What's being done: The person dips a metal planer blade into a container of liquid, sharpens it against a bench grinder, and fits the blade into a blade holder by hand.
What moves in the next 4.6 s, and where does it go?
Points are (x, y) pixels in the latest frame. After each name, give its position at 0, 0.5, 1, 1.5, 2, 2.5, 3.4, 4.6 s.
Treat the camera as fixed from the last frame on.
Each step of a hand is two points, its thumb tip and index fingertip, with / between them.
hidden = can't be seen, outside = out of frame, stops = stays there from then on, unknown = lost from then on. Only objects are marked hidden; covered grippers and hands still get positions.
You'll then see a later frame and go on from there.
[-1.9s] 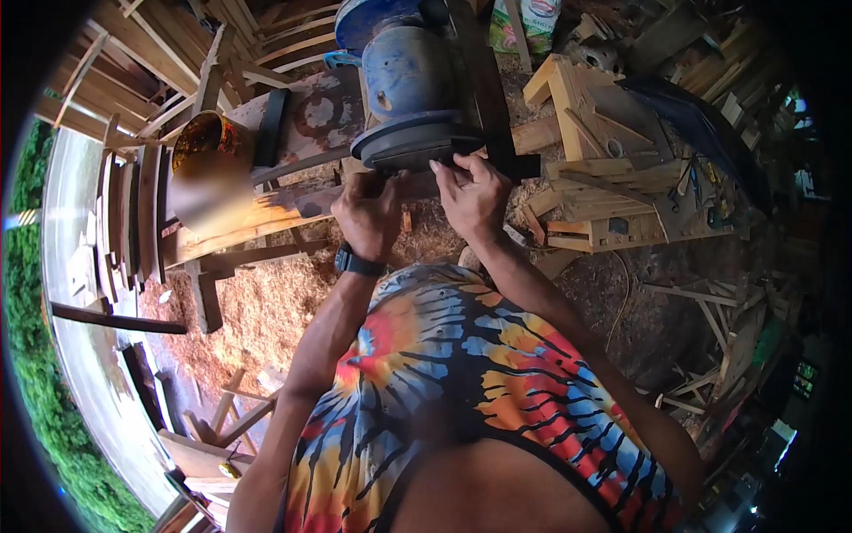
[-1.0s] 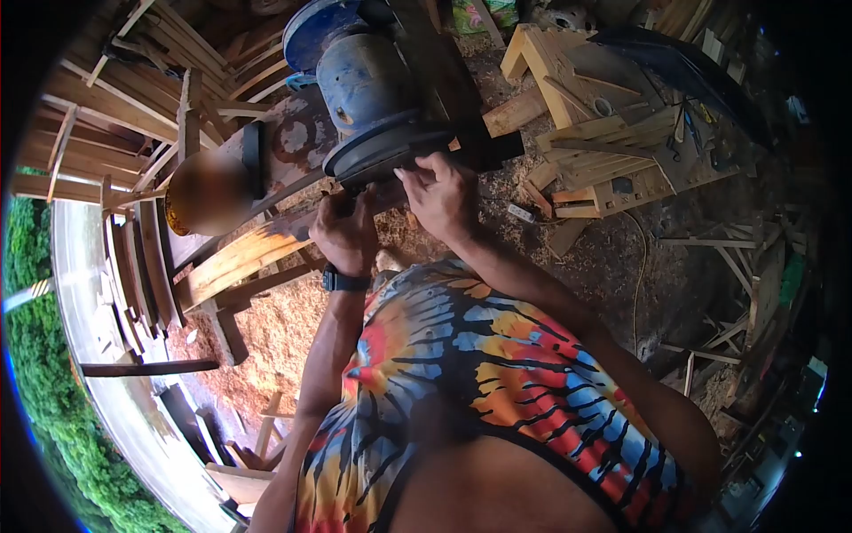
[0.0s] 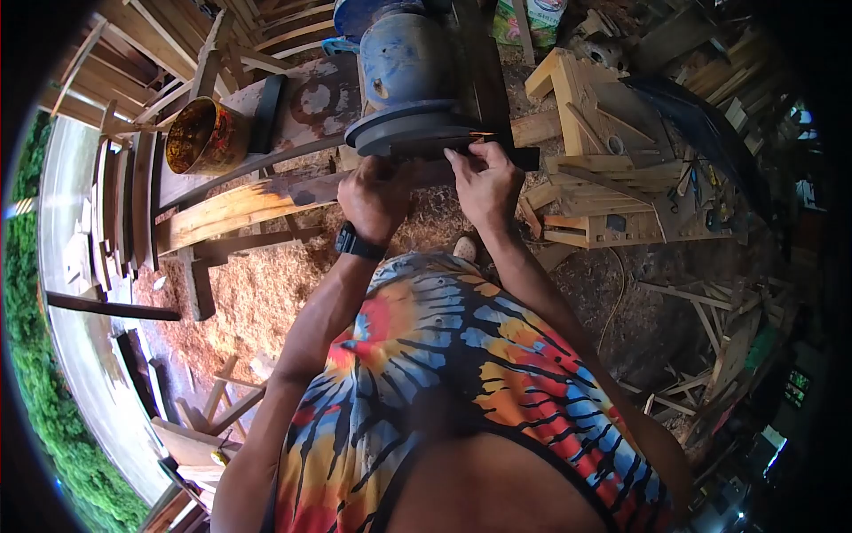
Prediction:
long dark metal planer blade: (423, 152) (418, 152) (410, 153) (410, 153) (426, 151) (439, 149) (439, 148) (406, 153)
left hand: (415, 163)/(392, 172) (407, 160)/(392, 157) (398, 166)/(381, 163) (381, 154)/(379, 164) (400, 150)/(395, 162) (412, 149)/(409, 161) (414, 149)/(411, 161) (376, 155)/(375, 168)
right hand: (450, 149)/(470, 150) (444, 150)/(464, 152) (436, 151)/(457, 152) (436, 151)/(457, 153) (454, 150)/(475, 150) (465, 150)/(487, 150) (465, 151)/(486, 154) (433, 156)/(454, 156)

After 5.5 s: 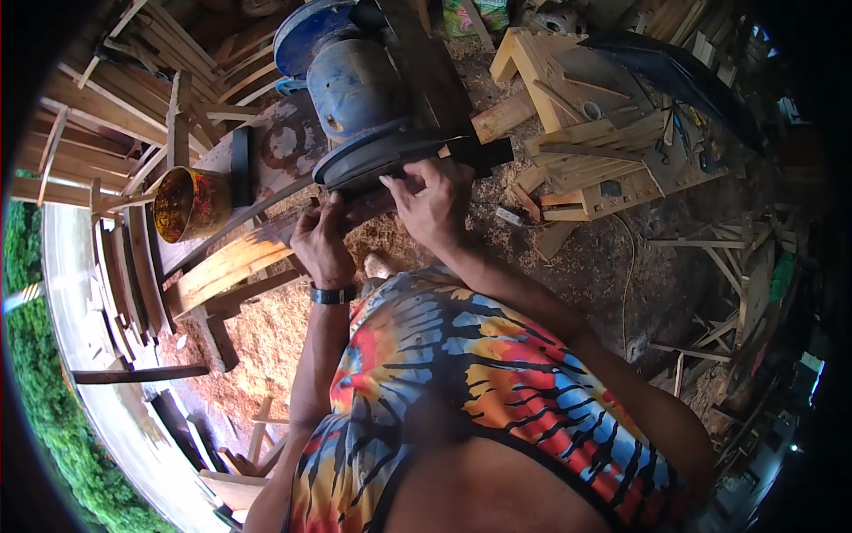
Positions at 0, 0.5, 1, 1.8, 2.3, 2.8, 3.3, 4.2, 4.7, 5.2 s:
long dark metal planer blade: (362, 185) (388, 172) (408, 166) (402, 166) (388, 173) (364, 182) (351, 188) (381, 174) (395, 169) (403, 166)
left hand: (331, 196)/(335, 207) (362, 183)/(363, 195) (381, 175)/(383, 189) (376, 176)/(378, 191) (362, 182)/(364, 193) (338, 193)/(342, 202) (323, 200)/(328, 212) (353, 185)/(357, 196) (369, 177)/(372, 192) (375, 176)/(377, 189)
right hand: (387, 182)/(407, 175) (413, 169)/(436, 163) (436, 160)/(456, 156) (429, 162)/(451, 161) (416, 167)/(438, 166) (392, 175)/(414, 171) (379, 180)/(399, 177) (408, 170)/(430, 167) (423, 165)/(445, 162) (430, 162)/(449, 161)

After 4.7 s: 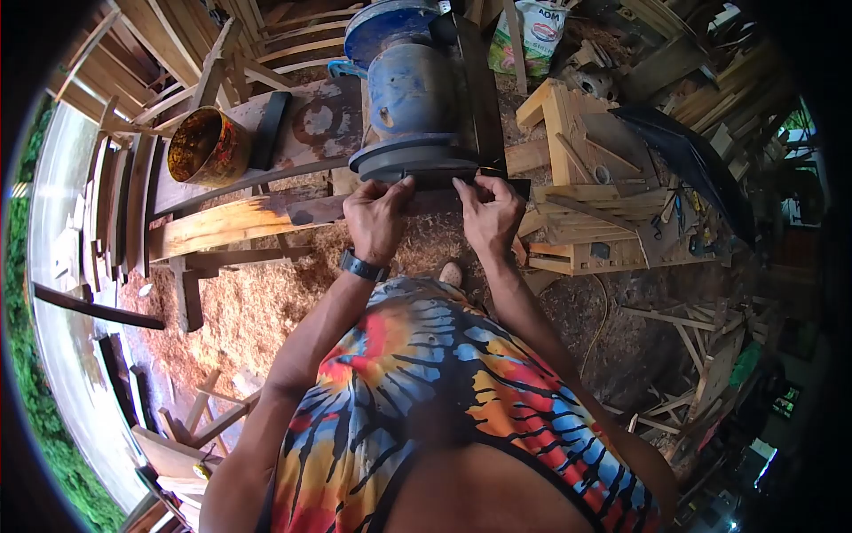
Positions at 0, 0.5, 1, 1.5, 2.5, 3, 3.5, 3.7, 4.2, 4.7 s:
long dark metal planer blade: (431, 177) (438, 177) (440, 178) (431, 177) (402, 180) (392, 182) (419, 180) (428, 178) (441, 176) (446, 176)
left hand: (407, 177)/(404, 192) (413, 178)/(409, 191) (414, 179)/(411, 192) (405, 179)/(403, 191) (372, 182)/(370, 196) (359, 186)/(360, 196) (392, 181)/(389, 194) (402, 179)/(401, 191) (416, 177)/(414, 193) (422, 178)/(419, 193)
right hand: (457, 182)/(476, 185) (462, 181)/(479, 186) (464, 181)/(481, 187) (457, 181)/(475, 187) (428, 185)/(447, 188) (419, 188)/(440, 188) (444, 183)/(465, 184) (454, 181)/(475, 185) (468, 180)/(487, 185) (472, 179)/(490, 183)

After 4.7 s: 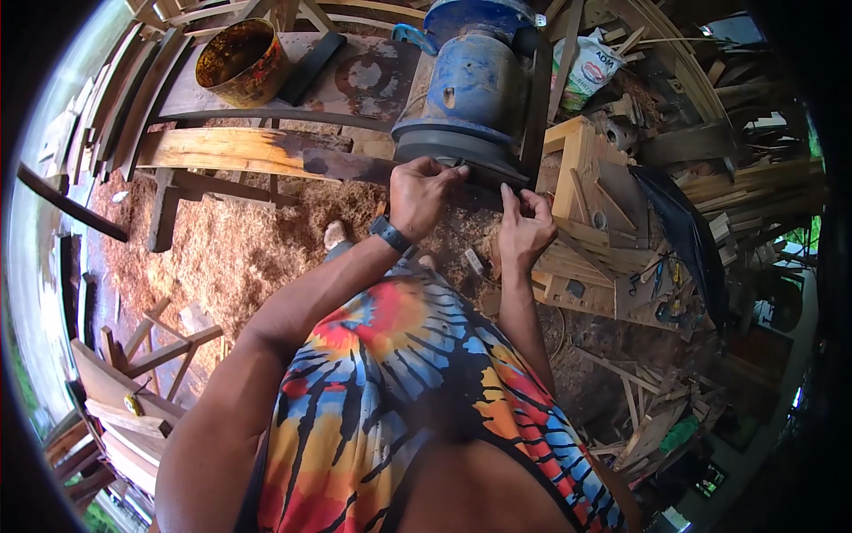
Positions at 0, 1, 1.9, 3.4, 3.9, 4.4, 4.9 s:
long dark metal planer blade: (483, 175) (473, 171) (446, 163) (486, 174) (479, 172) (479, 173) (468, 170)
left hand: (462, 168)/(452, 181) (449, 166)/(441, 179) (419, 155)/(409, 167) (464, 166)/(455, 180) (457, 166)/(447, 180) (458, 166)/(447, 181) (444, 162)/(434, 175)
right hand: (506, 186)/(519, 196) (495, 184)/(510, 195) (474, 174)/(490, 187) (506, 187)/(517, 196) (500, 186)/(514, 196) (500, 187)/(514, 197) (491, 184)/(505, 195)

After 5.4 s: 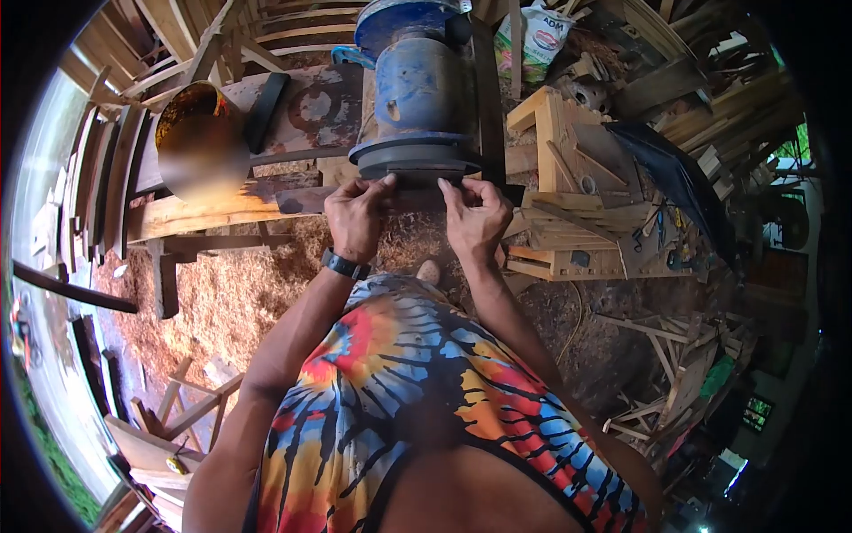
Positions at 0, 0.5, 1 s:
long dark metal planer blade: (417, 176) (401, 177) (388, 177)
left hand: (389, 175)/(384, 189) (370, 177)/(364, 192) (355, 177)/(351, 191)
right hand: (445, 181)/(465, 188) (430, 182)/(451, 184) (417, 183)/(436, 189)

